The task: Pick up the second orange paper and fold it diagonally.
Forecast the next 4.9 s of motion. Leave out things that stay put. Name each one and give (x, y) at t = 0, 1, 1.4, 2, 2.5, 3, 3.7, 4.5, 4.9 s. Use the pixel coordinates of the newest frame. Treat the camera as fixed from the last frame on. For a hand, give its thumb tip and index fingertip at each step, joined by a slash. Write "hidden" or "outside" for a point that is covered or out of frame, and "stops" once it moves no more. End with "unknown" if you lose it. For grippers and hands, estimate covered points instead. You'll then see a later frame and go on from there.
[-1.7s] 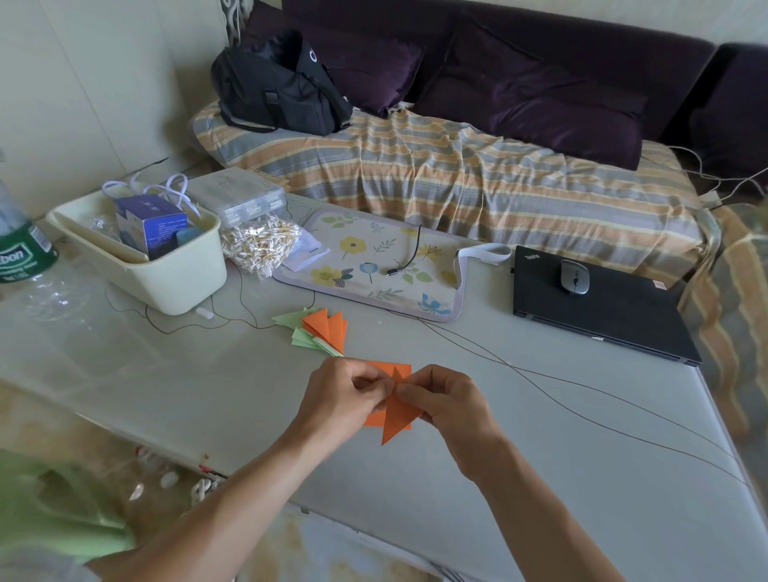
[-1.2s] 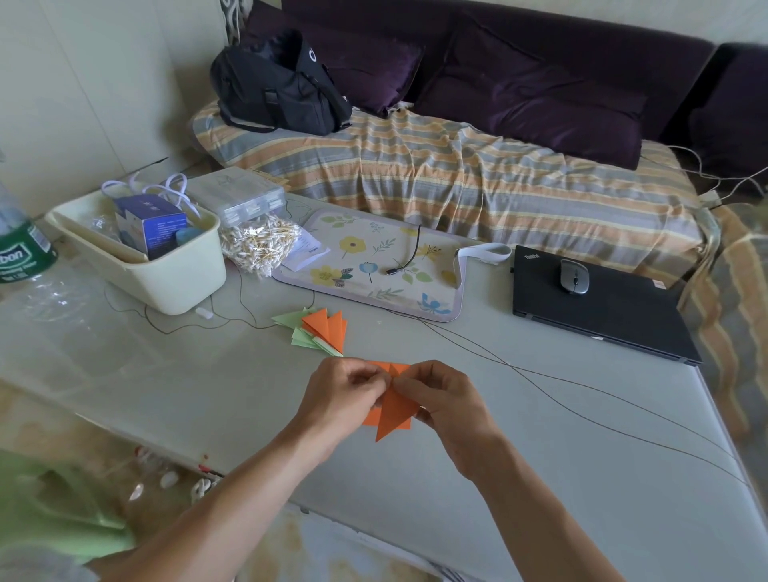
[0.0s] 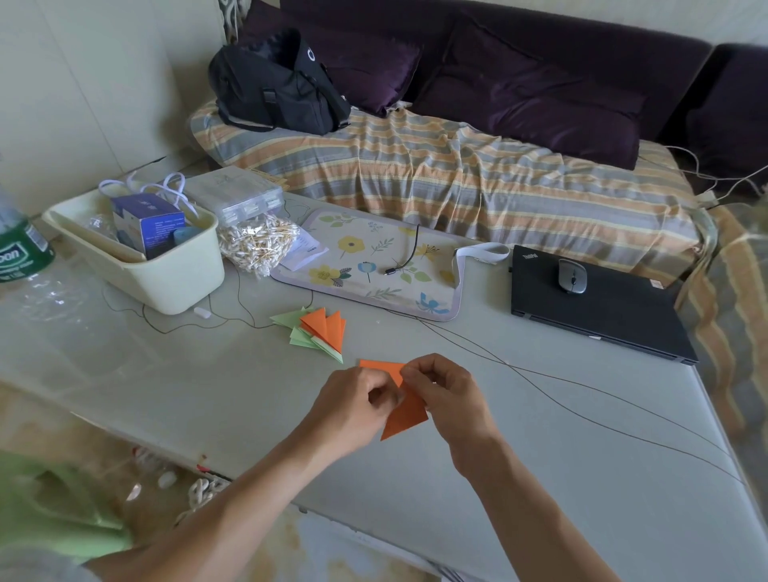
folded orange paper: (404, 408) (390, 379) (392, 384) (397, 399) (387, 410) (389, 403) (395, 400) (399, 400) (402, 408)
left hand: (399, 390)/(388, 412) (370, 372)/(386, 368) (398, 386)/(386, 386) (378, 384)/(390, 378) (383, 375)/(383, 384) (380, 372)/(386, 373) (379, 386)/(389, 384) (367, 379)/(379, 391) (376, 387)/(380, 395)
right hand: (408, 372)/(405, 380) (411, 379)/(407, 384) (396, 359)/(386, 384) (400, 384)/(390, 394) (398, 383)/(403, 389) (397, 383)/(388, 388) (400, 392)/(400, 398) (398, 382)/(399, 389) (394, 388)/(401, 398)

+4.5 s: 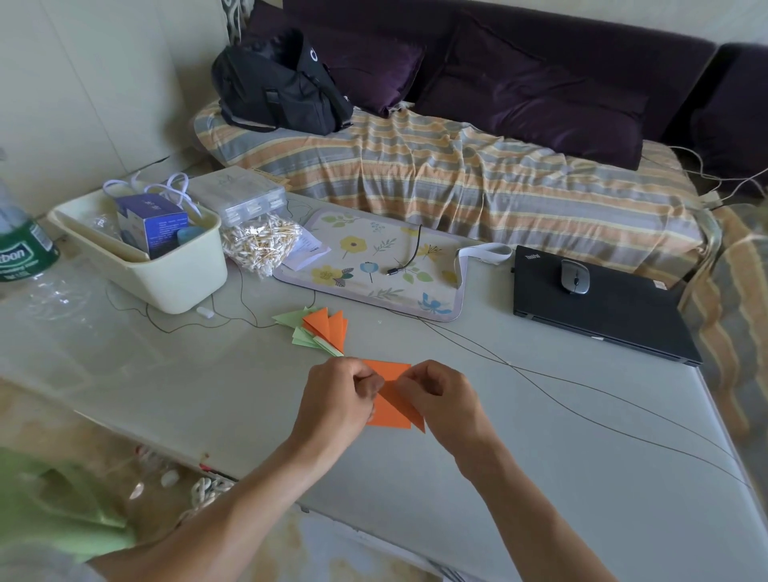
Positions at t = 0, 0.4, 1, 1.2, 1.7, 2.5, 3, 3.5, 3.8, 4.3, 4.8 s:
folded orange paper: (401, 400) (403, 408) (399, 394) (388, 377) (390, 377) (387, 377) (389, 377) (385, 413) (385, 412) (388, 405) (390, 404)
left hand: (369, 379)/(381, 391) (377, 386)/(382, 395) (370, 379)/(373, 393) (363, 371)/(363, 392) (362, 369)/(369, 370) (379, 386)/(379, 392) (386, 379)/(384, 391) (381, 398)/(389, 405) (387, 394)/(384, 402) (385, 392)/(387, 401) (383, 389)/(386, 402)
right hand: (400, 382)/(401, 389) (396, 388)/(403, 398) (410, 375)/(408, 389) (409, 380)/(403, 392) (416, 378)/(410, 375) (410, 377)/(406, 383) (415, 379)/(411, 389) (401, 400)/(397, 408) (398, 396)/(393, 404) (401, 391)/(397, 399) (400, 392)/(398, 397)

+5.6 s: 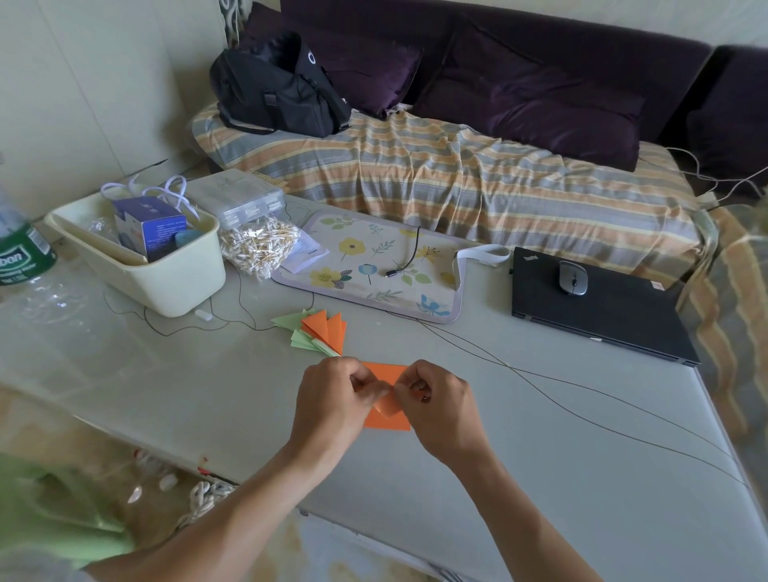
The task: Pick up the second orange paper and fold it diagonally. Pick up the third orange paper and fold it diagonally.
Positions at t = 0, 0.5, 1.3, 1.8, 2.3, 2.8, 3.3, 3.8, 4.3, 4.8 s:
folded orange paper: (388, 402) (389, 399) (384, 392) (389, 412) (391, 411) (393, 398) (388, 390) (387, 407) (343, 361) (316, 325)
left hand: (390, 386)/(380, 395) (371, 385)/(381, 385) (374, 364)/(379, 380) (372, 387)/(375, 394) (372, 382)/(377, 390) (382, 382)/(373, 387) (370, 385)/(372, 391) (376, 393)/(371, 401) (291, 373)/(296, 379) (292, 381)/(296, 385)
right hand: (402, 389)/(403, 397) (409, 386)/(407, 397) (389, 385)/(392, 389) (389, 392)/(390, 398) (401, 389)/(398, 398) (414, 384)/(409, 389) (395, 386)/(396, 390) (403, 388)/(401, 392) (378, 372)/(377, 370) (349, 354)/(349, 347)

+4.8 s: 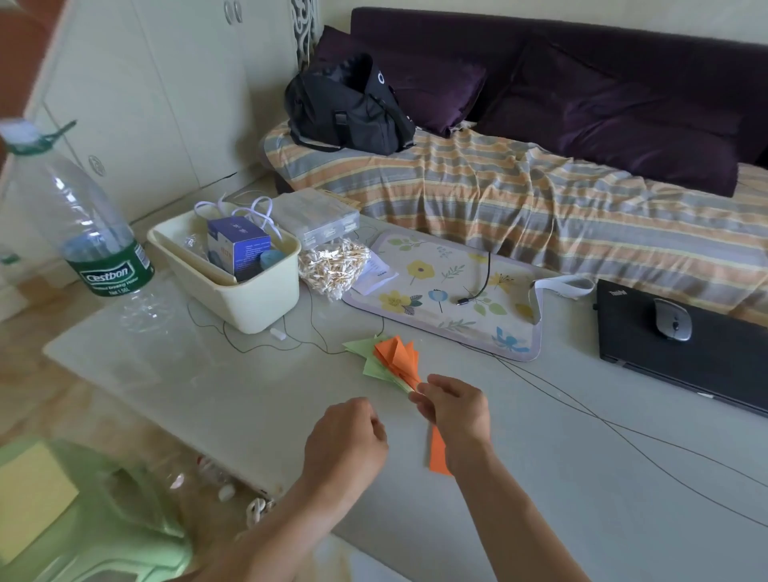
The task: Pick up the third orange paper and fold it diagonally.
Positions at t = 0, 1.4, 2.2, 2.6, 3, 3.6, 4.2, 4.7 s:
folded orange paper: (401, 361) (415, 368) stops
orange paper sheet: (440, 450) (451, 459) (477, 440) (468, 436) (471, 454) (464, 455) (464, 464) (494, 456)
left hand: (371, 417)/(374, 421) (450, 440)/(451, 445) (460, 408)/(465, 423) (469, 425)/(469, 434) (481, 448)/(471, 458) (454, 428)/(487, 432) (476, 435)/(491, 436) (482, 441)/(487, 433)
right hand: (425, 389)/(426, 382) (468, 446)/(472, 421) (509, 443)/(501, 436) (489, 448)/(492, 441) (493, 455)/(496, 456) (490, 447)/(495, 454) (493, 443)/(499, 448) (501, 435)/(492, 441)

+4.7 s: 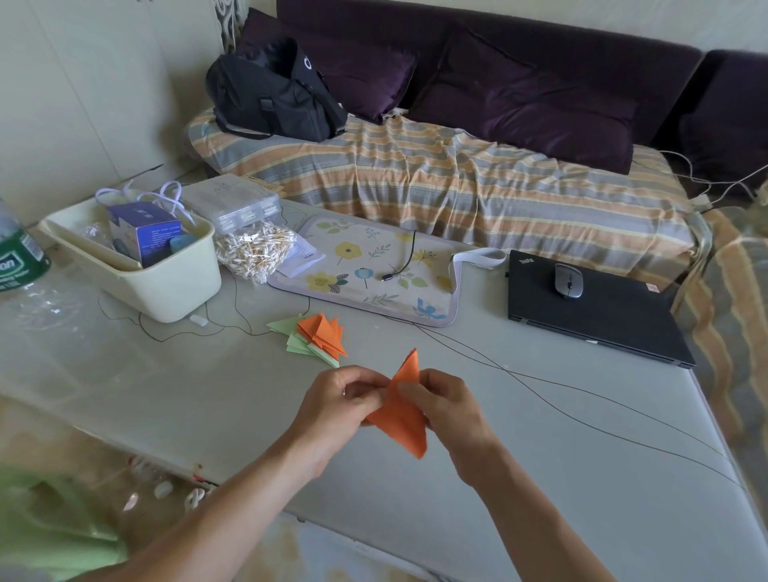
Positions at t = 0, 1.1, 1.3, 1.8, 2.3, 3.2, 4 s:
orange paper sheet: (402, 408) (393, 422) (391, 424) (389, 422) (404, 400) (401, 403) (382, 423)
left hand: (386, 394)/(391, 386) (384, 382)/(385, 378) (381, 377)/(384, 379) (378, 370)/(382, 377) (387, 387)/(389, 381) (382, 386)/(388, 383) (380, 368)/(381, 371)
right hand: (399, 385)/(397, 393) (380, 401)/(386, 422) (377, 401)/(385, 420) (376, 405)/(379, 419) (396, 382)/(393, 399) (394, 386)/(395, 404) (377, 413)/(388, 424)

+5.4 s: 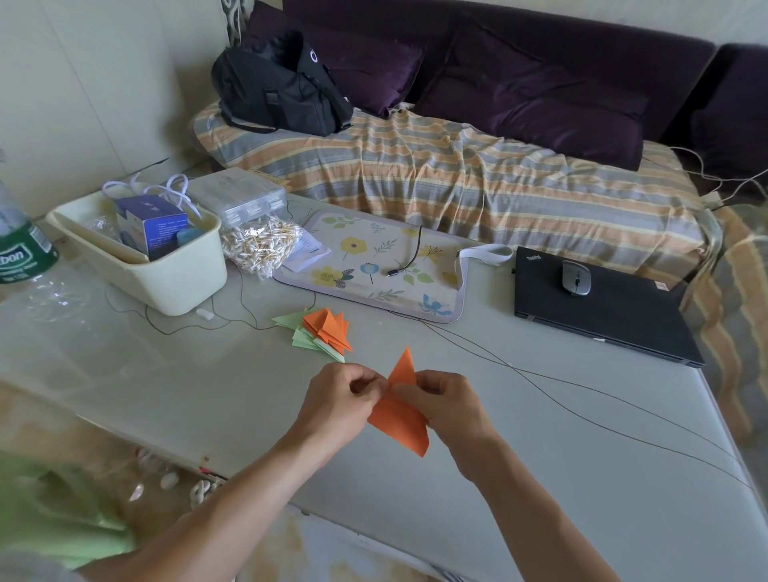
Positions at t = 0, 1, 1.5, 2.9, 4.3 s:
orange paper sheet: (401, 407) (394, 407) (395, 396) (388, 371) (416, 395)
left hand: (383, 380)/(389, 390) (377, 379)/(384, 388) (377, 370)/(380, 376) (365, 353)/(371, 355) (386, 413)/(383, 412)
right hand: (396, 388)/(397, 400) (408, 379)/(402, 386) (407, 377)/(404, 385) (405, 372)/(406, 383) (413, 372)/(430, 364)

